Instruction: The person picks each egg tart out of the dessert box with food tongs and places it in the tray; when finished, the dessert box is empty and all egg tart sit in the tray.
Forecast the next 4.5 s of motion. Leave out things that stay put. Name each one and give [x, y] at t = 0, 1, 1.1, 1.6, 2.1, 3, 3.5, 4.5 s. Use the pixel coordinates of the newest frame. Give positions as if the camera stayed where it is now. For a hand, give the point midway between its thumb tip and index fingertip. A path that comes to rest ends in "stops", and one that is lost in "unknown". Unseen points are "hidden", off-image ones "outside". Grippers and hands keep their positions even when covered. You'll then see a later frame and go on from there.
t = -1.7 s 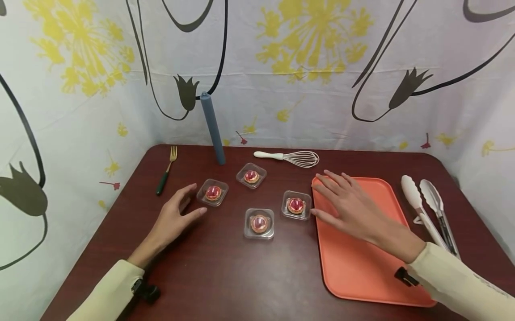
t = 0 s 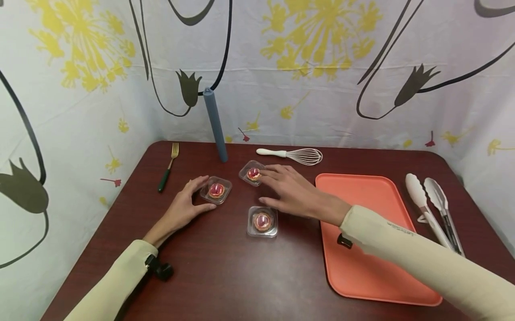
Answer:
right hand: [262, 188] [238, 193] [236, 193] [229, 192] [223, 195] stops

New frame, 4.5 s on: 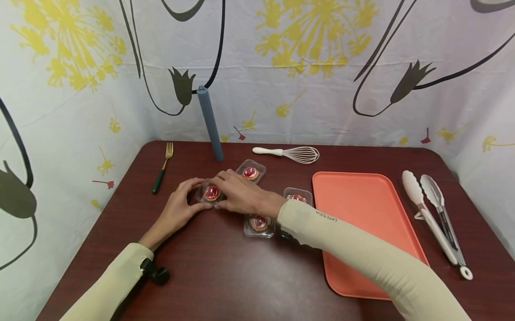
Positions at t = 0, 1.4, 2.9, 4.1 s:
clear plastic domed lid: [211, 191] [212, 190] [213, 191] [212, 206]
left hand: [211, 192] [212, 192] [208, 185] [203, 201]

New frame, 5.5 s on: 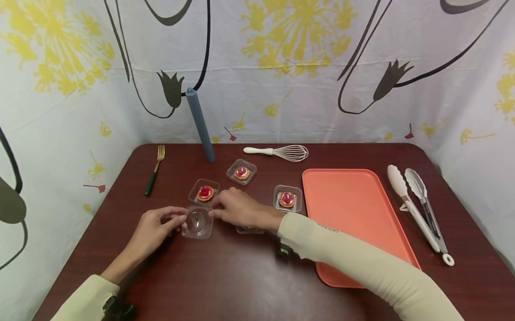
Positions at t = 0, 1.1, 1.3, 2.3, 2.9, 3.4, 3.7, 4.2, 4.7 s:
left hand: [190, 214] [196, 195] [204, 193] [230, 173] [237, 171] [241, 172] [245, 173] stops
right hand: [213, 213] [234, 188] [242, 185] [256, 170] [253, 166] [246, 171] [245, 174] [247, 177] [250, 174]

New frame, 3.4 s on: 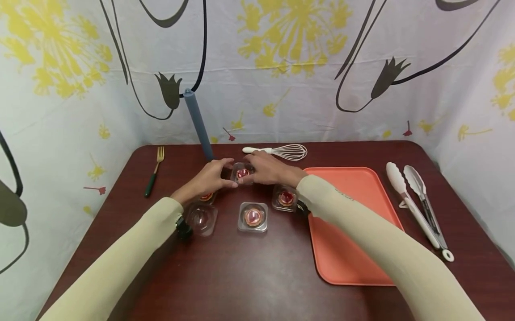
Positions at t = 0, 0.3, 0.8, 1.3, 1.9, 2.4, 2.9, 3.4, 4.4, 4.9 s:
clear plastic domed lid: [243, 172] [242, 172] [243, 173] [244, 172] [246, 171] [245, 168] [246, 167] [247, 168] [248, 169] [251, 186]
left hand: [241, 172] [244, 173] [245, 174] [246, 175] [246, 177] [244, 176] [238, 168] [243, 166] [247, 181] [246, 183]
right hand: [246, 171] [245, 174] [246, 177] [250, 174] [251, 173] [249, 170] [250, 169] [251, 171] [264, 161] [262, 177]

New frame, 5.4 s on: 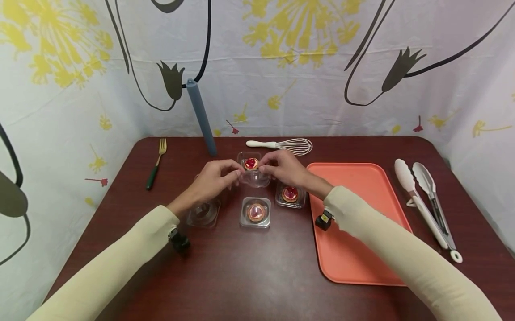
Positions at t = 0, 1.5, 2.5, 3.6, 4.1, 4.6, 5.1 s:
left hand: [248, 174] [244, 181] [251, 212] [256, 218] stops
right hand: [263, 170] [262, 171] [272, 205] [266, 223] stops

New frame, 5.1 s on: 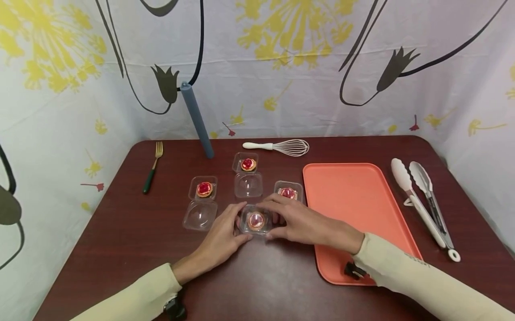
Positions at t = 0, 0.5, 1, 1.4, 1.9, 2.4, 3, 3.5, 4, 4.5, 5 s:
clear plastic domed lid: [257, 218] [255, 217] [254, 210] [257, 204] [257, 217] [260, 234] [262, 252] [263, 254] [257, 248] stops
left hand: [254, 219] [255, 218] [251, 206] [250, 203] [250, 213] [251, 232] [255, 248] [255, 255] [250, 249] [242, 246] [252, 232]
right hand: [264, 222] [264, 218] [266, 211] [271, 207] [275, 213] [277, 226] [279, 239] [276, 235] [269, 228] [279, 230] [302, 212]

